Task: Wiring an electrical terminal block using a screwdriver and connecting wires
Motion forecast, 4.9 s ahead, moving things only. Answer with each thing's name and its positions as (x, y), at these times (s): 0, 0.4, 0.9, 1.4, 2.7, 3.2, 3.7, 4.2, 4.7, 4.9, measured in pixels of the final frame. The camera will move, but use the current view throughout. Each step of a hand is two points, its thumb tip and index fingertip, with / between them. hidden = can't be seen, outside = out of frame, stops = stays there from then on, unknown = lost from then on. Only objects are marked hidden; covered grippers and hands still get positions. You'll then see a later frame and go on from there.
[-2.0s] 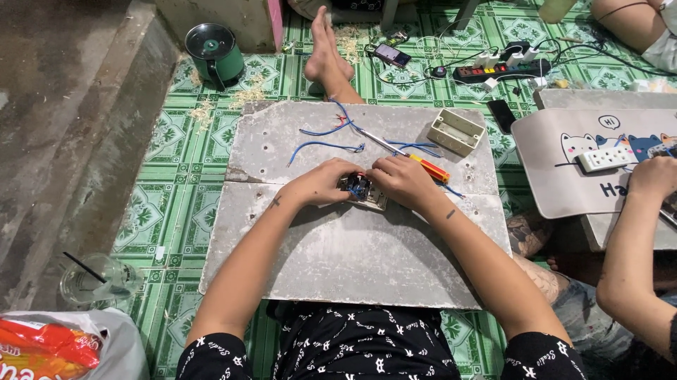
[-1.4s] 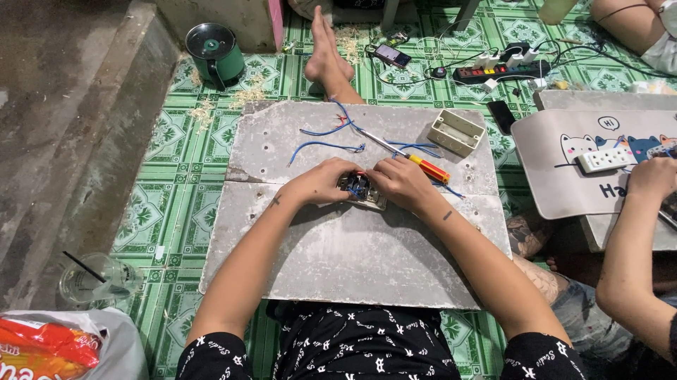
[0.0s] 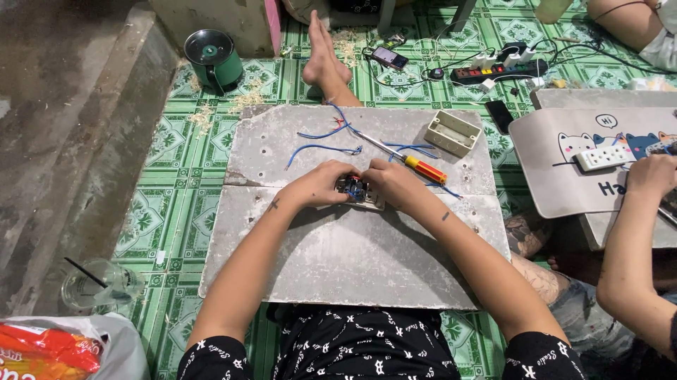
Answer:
left hand: (349, 199)/(356, 176) (349, 198)/(354, 176) (354, 199)/(355, 179) (353, 196)/(361, 173) (354, 178)/(357, 175) (356, 181)/(357, 179) (360, 180)/(358, 179) stops
right hand: (369, 182)/(365, 180) (365, 176)/(361, 175) (363, 171)/(359, 181) (361, 175)/(357, 178) (363, 174)/(359, 180) (367, 174)/(363, 168) (393, 158)/(392, 157) (400, 173)/(402, 171) stops

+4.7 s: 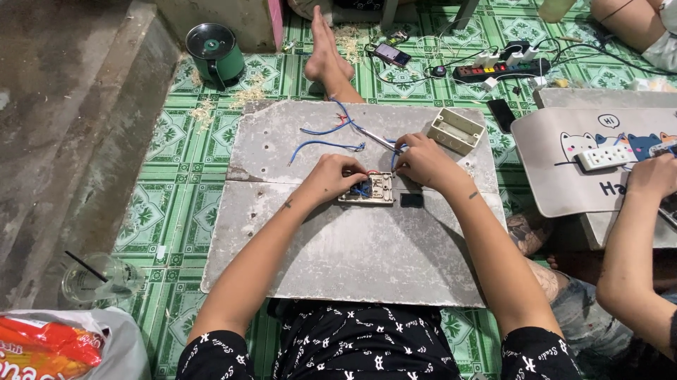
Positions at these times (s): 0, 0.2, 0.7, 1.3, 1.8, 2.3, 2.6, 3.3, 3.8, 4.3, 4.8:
beige socket plate with terminal block and wires: (367, 189) (367, 189) (368, 188) (366, 189) (368, 185) (376, 180) (377, 174) (369, 163) stops
left hand: (365, 178)/(368, 173) (365, 177)/(368, 172) (364, 178)/(368, 172) (362, 180)/(365, 173) (364, 178)/(368, 170) (371, 182)/(373, 166) (368, 179)/(371, 162) (367, 174)/(362, 161) (366, 174)/(363, 166) stops
right hand: (399, 173)/(400, 170) (398, 172)/(402, 169) (398, 168)/(396, 164) (385, 168)/(382, 164) (386, 165)/(381, 161) (387, 155)/(382, 149) (384, 152)/(380, 148) (381, 158)/(378, 157) (377, 165)/(374, 162) (379, 165)/(374, 163) (374, 161)/(370, 162)

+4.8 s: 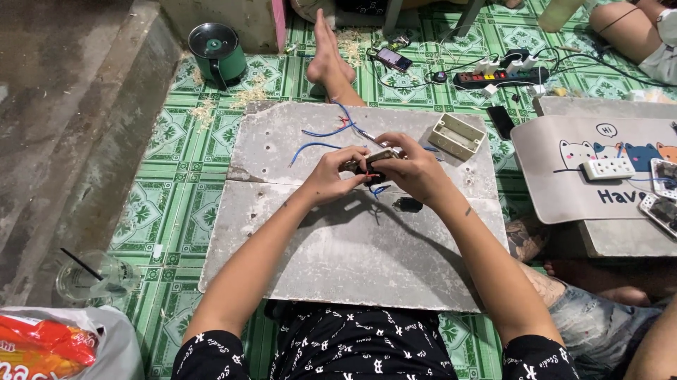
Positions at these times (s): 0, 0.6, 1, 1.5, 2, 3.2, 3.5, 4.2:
beige socket plate with terminal block and wires: (376, 165) (376, 164) (377, 161) (378, 161) (378, 162) (343, 120) (343, 121) (351, 125)
screwdriver with red and yellow handle: (381, 144) (381, 144) (381, 144) (381, 144) (381, 144) (402, 151) (417, 132) (443, 111)
left hand: (367, 176)/(364, 170) (367, 173)/(362, 167) (368, 173)/(361, 167) (370, 174)/(362, 169) (371, 175)/(364, 170) (337, 133)/(328, 136) (337, 133)/(327, 136) (342, 139)/(333, 138)
right hand: (377, 164)/(372, 165) (375, 163)/(370, 160) (377, 162)/(374, 161) (377, 163)/(374, 162) (381, 165)/(374, 165) (406, 157)/(407, 153) (417, 135)/(416, 131) (446, 114)/(436, 128)

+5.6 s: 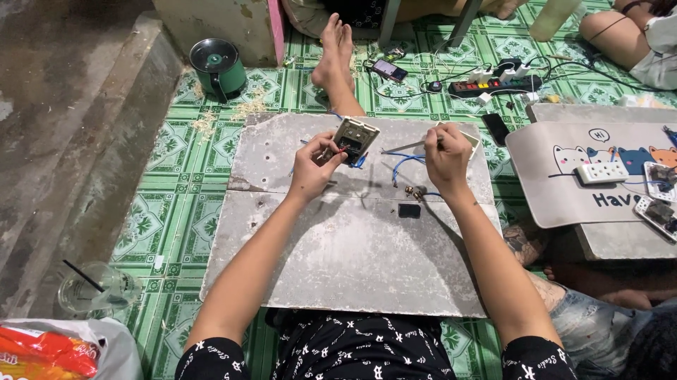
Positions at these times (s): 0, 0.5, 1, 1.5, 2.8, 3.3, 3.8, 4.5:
beige socket plate with terminal block and wires: (354, 140) (358, 144) (360, 148) (360, 148) (365, 155) (365, 155) (363, 151) (356, 143)
screwdriver with red and yellow handle: (425, 142) (421, 147) (405, 150) (407, 144) (435, 130) (446, 130) (445, 128) (417, 140)
left hand: (346, 154)/(337, 152) (348, 157)/(340, 155) (350, 158)/(342, 155) (351, 160)/(343, 157) (354, 166)/(347, 161) (355, 166)/(347, 162) (353, 163)/(344, 159) (347, 155)/(339, 154)
right hand: (430, 128)/(429, 147) (423, 134)/(421, 140) (396, 154)/(400, 158) (398, 146)/(401, 155) (433, 126)/(427, 135) (442, 131)/(438, 145) (447, 127)/(434, 132) (416, 141)/(406, 144)

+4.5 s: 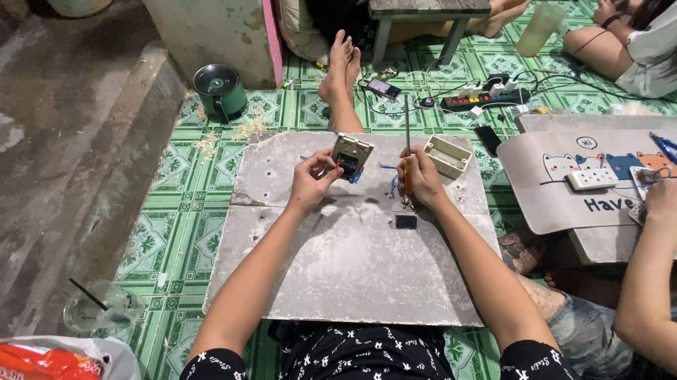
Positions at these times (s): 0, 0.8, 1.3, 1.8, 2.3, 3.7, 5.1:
beige socket plate with terminal block and wires: (350, 156) (358, 169) (367, 176) (380, 188) stops
screwdriver with red and yellow handle: (408, 152) (473, 98) (454, 122) (428, 134) (427, 132) (415, 133) (414, 132)
left hand: (342, 168)/(334, 167) (349, 181)/(341, 179) (356, 187)/(346, 185) (364, 198)/(354, 195) stops
right hand: (407, 154)/(399, 157) (493, 114)/(506, 105) (494, 86)/(507, 67) (459, 101)/(471, 87) (453, 107)/(471, 85) (441, 110)/(451, 72) (446, 106)/(450, 67)

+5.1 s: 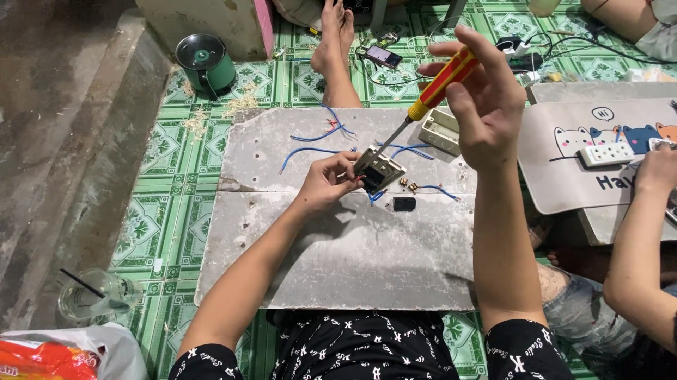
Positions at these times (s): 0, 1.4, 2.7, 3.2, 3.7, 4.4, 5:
right hand: (454, 81)/(459, 32) (432, 90)/(444, 50) (420, 101)/(437, 61) (436, 88)/(440, 44) (428, 91)/(438, 50) (443, 85)/(455, 33) (438, 86)/(444, 38)

